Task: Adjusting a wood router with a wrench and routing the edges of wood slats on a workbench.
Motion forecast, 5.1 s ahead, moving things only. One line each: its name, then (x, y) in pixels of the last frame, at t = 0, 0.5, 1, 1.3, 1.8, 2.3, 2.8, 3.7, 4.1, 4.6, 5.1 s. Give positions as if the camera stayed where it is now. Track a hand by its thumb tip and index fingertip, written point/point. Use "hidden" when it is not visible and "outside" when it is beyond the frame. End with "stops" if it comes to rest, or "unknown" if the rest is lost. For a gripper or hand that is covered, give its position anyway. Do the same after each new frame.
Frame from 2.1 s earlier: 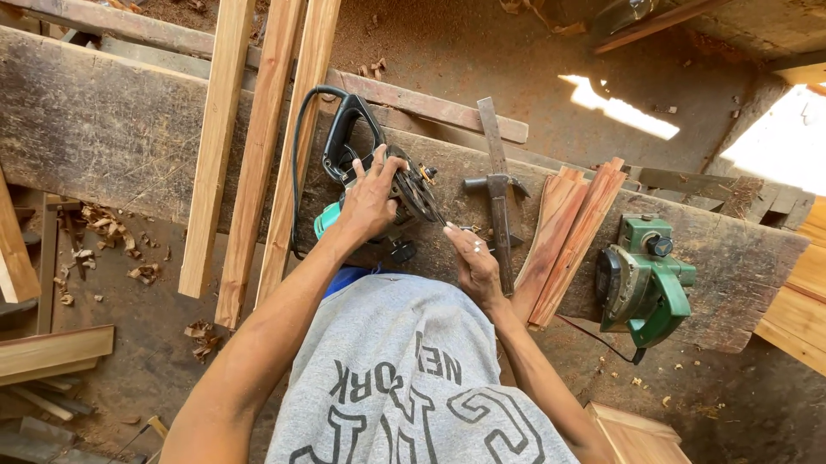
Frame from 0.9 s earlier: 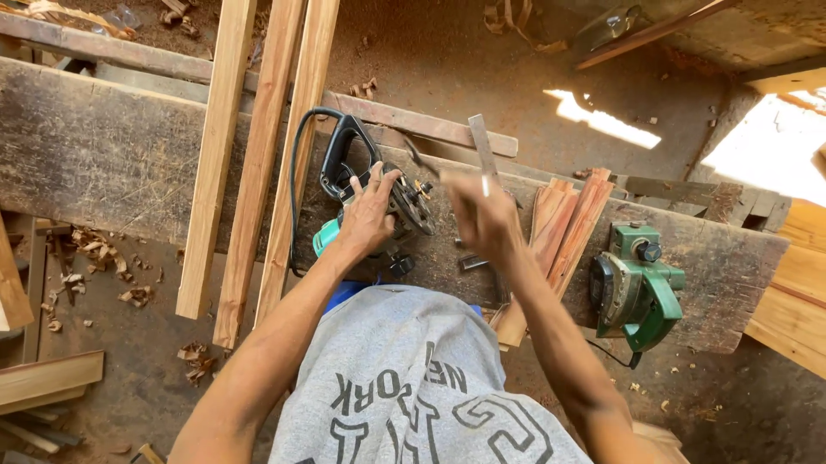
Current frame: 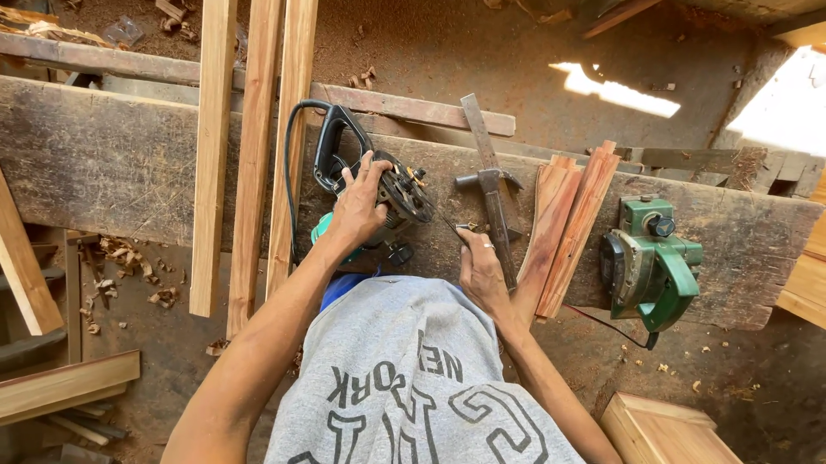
teal and black wood router: (370, 206) (368, 205) (361, 200) (358, 200) (366, 201) (370, 205) (368, 199) (366, 195) (373, 202) (360, 193) (346, 193)
thin dark metal wrench: (453, 227) (416, 210) (365, 125) (374, 115) (398, 159) (426, 213) (359, 137) (400, 191) (419, 217) (362, 143) (308, 74)
left hand: (382, 209)/(390, 167) (383, 211)/(388, 168) (382, 211)/(370, 151) (382, 211)/(370, 149) (383, 210)/(389, 167) (381, 208)/(389, 171) (379, 208)/(368, 153) (379, 200)/(380, 147) (377, 200)/(387, 162) (381, 191)/(373, 159) (380, 211)/(377, 164)
right hand: (468, 252)/(462, 231) (431, 244)/(430, 221) (365, 139)/(377, 137) (389, 121)/(398, 125) (448, 228)/(432, 217) (450, 255)/(443, 235) (360, 154)/(372, 148) (431, 180)/(429, 172) (434, 244)/(431, 229) (352, 173)/(357, 165) (313, 79)/(322, 83)

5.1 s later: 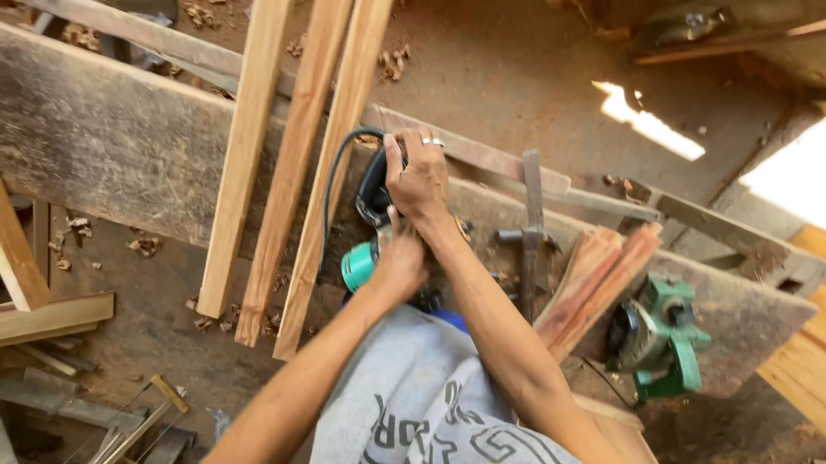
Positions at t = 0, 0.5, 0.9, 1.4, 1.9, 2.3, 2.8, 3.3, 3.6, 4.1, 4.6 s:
teal and black wood router: (390, 236) (395, 239) (408, 240) (415, 247) (412, 248) (427, 237) (417, 239) (407, 234) (414, 235) stops
thin dark metal wrench: (386, 129) (387, 127) (450, 205) (464, 276) hidden hidden hidden hidden hidden hidden hidden
left hand: (423, 261)/(427, 211) (421, 253)/(422, 190) (424, 249)/(436, 195) (423, 250)/(435, 199) (426, 245)/(436, 207) (430, 248)/(434, 196) (409, 248)/(411, 223) (397, 246)/(398, 233) (411, 247)/(410, 230) (419, 253)/(421, 228) (413, 256)/(414, 235)
right hand: (392, 137)/(398, 139) (397, 130)/(420, 137) (468, 224)/(466, 218) (484, 313)/(481, 306) (433, 264)/(436, 254) (395, 278)/(420, 280) (380, 188)/(384, 206) (379, 181)/(383, 195) (368, 179)/(378, 192) (374, 147)/(381, 161) (369, 140)/(373, 153)

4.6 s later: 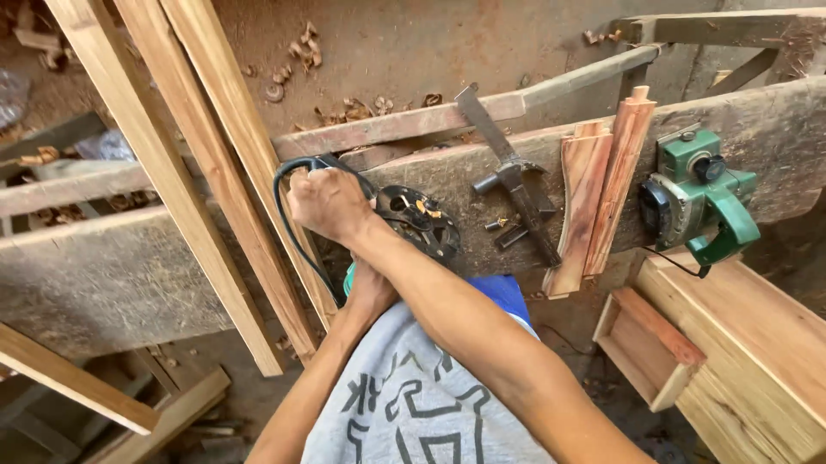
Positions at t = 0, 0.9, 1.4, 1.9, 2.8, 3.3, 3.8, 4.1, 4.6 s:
teal and black wood router: (403, 238) (403, 245) (392, 237) (407, 262) (405, 264) (403, 269) (405, 258) (405, 282) (401, 266)
thin dark metal wrench: hidden hidden hidden (623, 192) (634, 216) stops
left hand: (407, 263)/(399, 243) (418, 261)/(407, 232) (387, 243)/(386, 219) (406, 251)/(376, 205) (409, 255)/(392, 218) (378, 245)/(393, 192) (384, 236)/(391, 195) (377, 295)/(353, 249) (369, 256)/(335, 250)
right hand: (298, 193)/(309, 202) (301, 186)/(311, 191) (370, 229)/(365, 223) (628, 207)/(646, 184) (415, 198)/(410, 191) (456, 269)/(450, 250) (443, 283)/(443, 261) (456, 268)/(447, 251) (396, 323)/(427, 266)

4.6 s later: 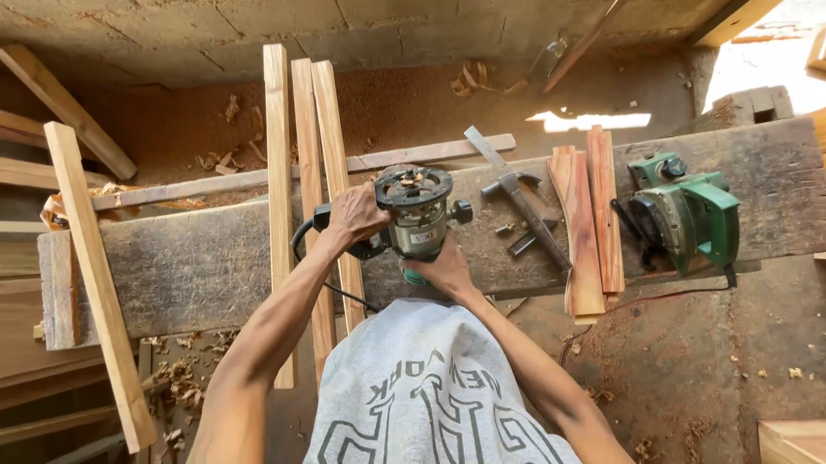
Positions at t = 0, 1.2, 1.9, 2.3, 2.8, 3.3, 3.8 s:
teal and black wood router: (414, 219) (410, 215) (409, 221) (411, 222) (421, 235) (413, 246) (426, 278)
left hand: (390, 209)/(367, 204) (391, 210)/(360, 219) (390, 215)/(361, 225) (389, 214)/(364, 222) (395, 233)/(370, 221) (401, 257)/(368, 227) (402, 293)/(372, 261)
right hand: (405, 263)/(437, 229) (418, 256)/(443, 227) (446, 239)/(457, 222) (425, 257)/(434, 222) (457, 227)/(454, 217) (465, 238)/(462, 218) (473, 264)/(467, 251)

